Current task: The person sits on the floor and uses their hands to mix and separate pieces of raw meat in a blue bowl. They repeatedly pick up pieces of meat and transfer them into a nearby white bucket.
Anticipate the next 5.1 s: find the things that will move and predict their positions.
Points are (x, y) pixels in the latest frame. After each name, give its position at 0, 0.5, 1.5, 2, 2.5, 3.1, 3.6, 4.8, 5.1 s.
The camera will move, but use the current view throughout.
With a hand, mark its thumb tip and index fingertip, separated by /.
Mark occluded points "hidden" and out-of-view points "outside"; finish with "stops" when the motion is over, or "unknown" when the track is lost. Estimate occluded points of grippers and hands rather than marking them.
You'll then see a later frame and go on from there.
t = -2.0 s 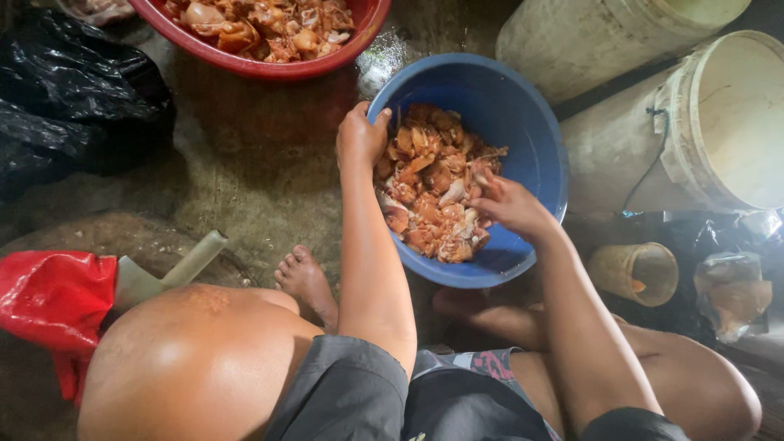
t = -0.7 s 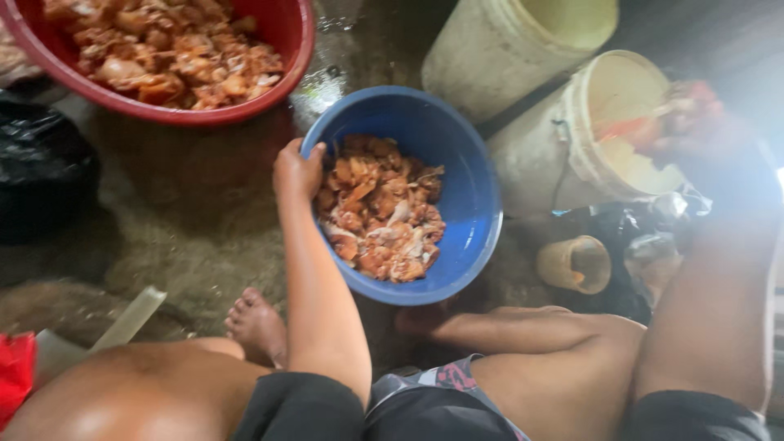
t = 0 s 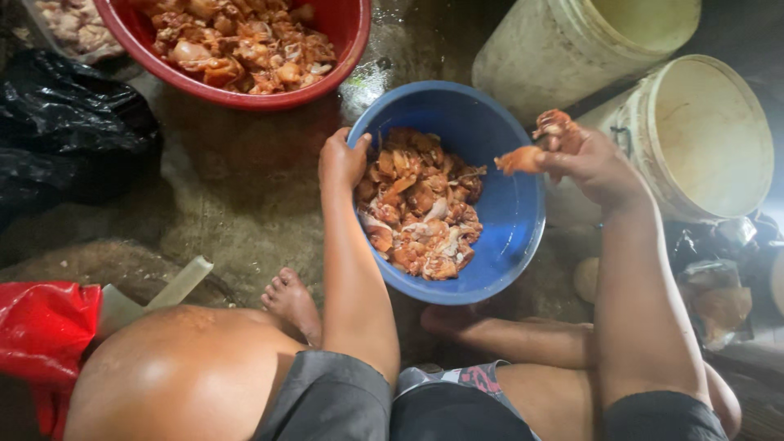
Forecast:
blue plastic bowl: (446, 191) (442, 187) (448, 181) (442, 191) (437, 199) (448, 191) (447, 189) (438, 174) (433, 171)
heap of raw meat pieces: (419, 205) (411, 208) (416, 194) (415, 205) (413, 212) (421, 197) (417, 199) (410, 204) (394, 194)
long orange meat strip: (527, 154) (336, 123) (228, 173) stops
small reddish meat scrap: hidden hidden hidden (450, 211) (686, 153) hidden hidden hidden hidden
pale chicken piece: hidden hidden hidden hidden hidden (383, 226) (435, 218) hidden hidden
left hand: (368, 135)/(358, 135) (354, 125)/(347, 125) (362, 127)/(352, 131) (363, 136)/(352, 138) (364, 142)/(354, 144) (364, 136)/(356, 138) (365, 135)/(355, 136) (359, 115)/(348, 109) (365, 94)/(355, 90)
right hand: (538, 160)/(549, 149) (350, 130)/(352, 111) (415, 219)/(417, 215) (441, 225)/(433, 201) (712, 127)/(742, 95) (386, 243)/(389, 232) (453, 236)/(430, 207) (467, 156)/(460, 171) (416, 128)/(395, 130)

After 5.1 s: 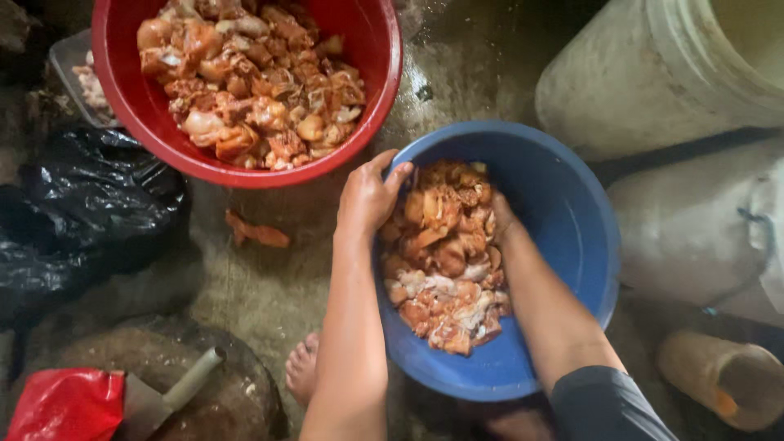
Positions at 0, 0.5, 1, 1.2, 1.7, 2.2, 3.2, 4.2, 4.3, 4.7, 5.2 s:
blue plastic bowl: (495, 260) (492, 271) (507, 290) (508, 284) (506, 276) (509, 283) (502, 279) (508, 279) stops
heap of raw meat pieces: (443, 255) (438, 277) (467, 310) (474, 301) (486, 312) (479, 307) (480, 303) (475, 302) (477, 300) stops
small orange meat piece: hidden hidden hidden hidden hidden (506, 273) outside hidden hidden hidden hidden
reddish meat strip: hidden hidden hidden hidden hidden hidden hidden hidden hidden (529, 291) (674, 307)
left hand: (410, 163)/(398, 151) (414, 164)/(399, 151) (403, 203)/(379, 192) (392, 234)/(373, 230) (394, 239)/(378, 237) (395, 244)/(378, 240) (398, 240)/(381, 232) stops
right hand: (474, 177)/(447, 176) (432, 263)/(417, 244) (502, 380)/(490, 346) (531, 363)/(522, 332) (582, 335)/(567, 310) (517, 297)/(494, 263) outside (529, 302)/(515, 291) (546, 297)/(534, 291) (526, 309)/(527, 295) (739, 321)/(718, 298)

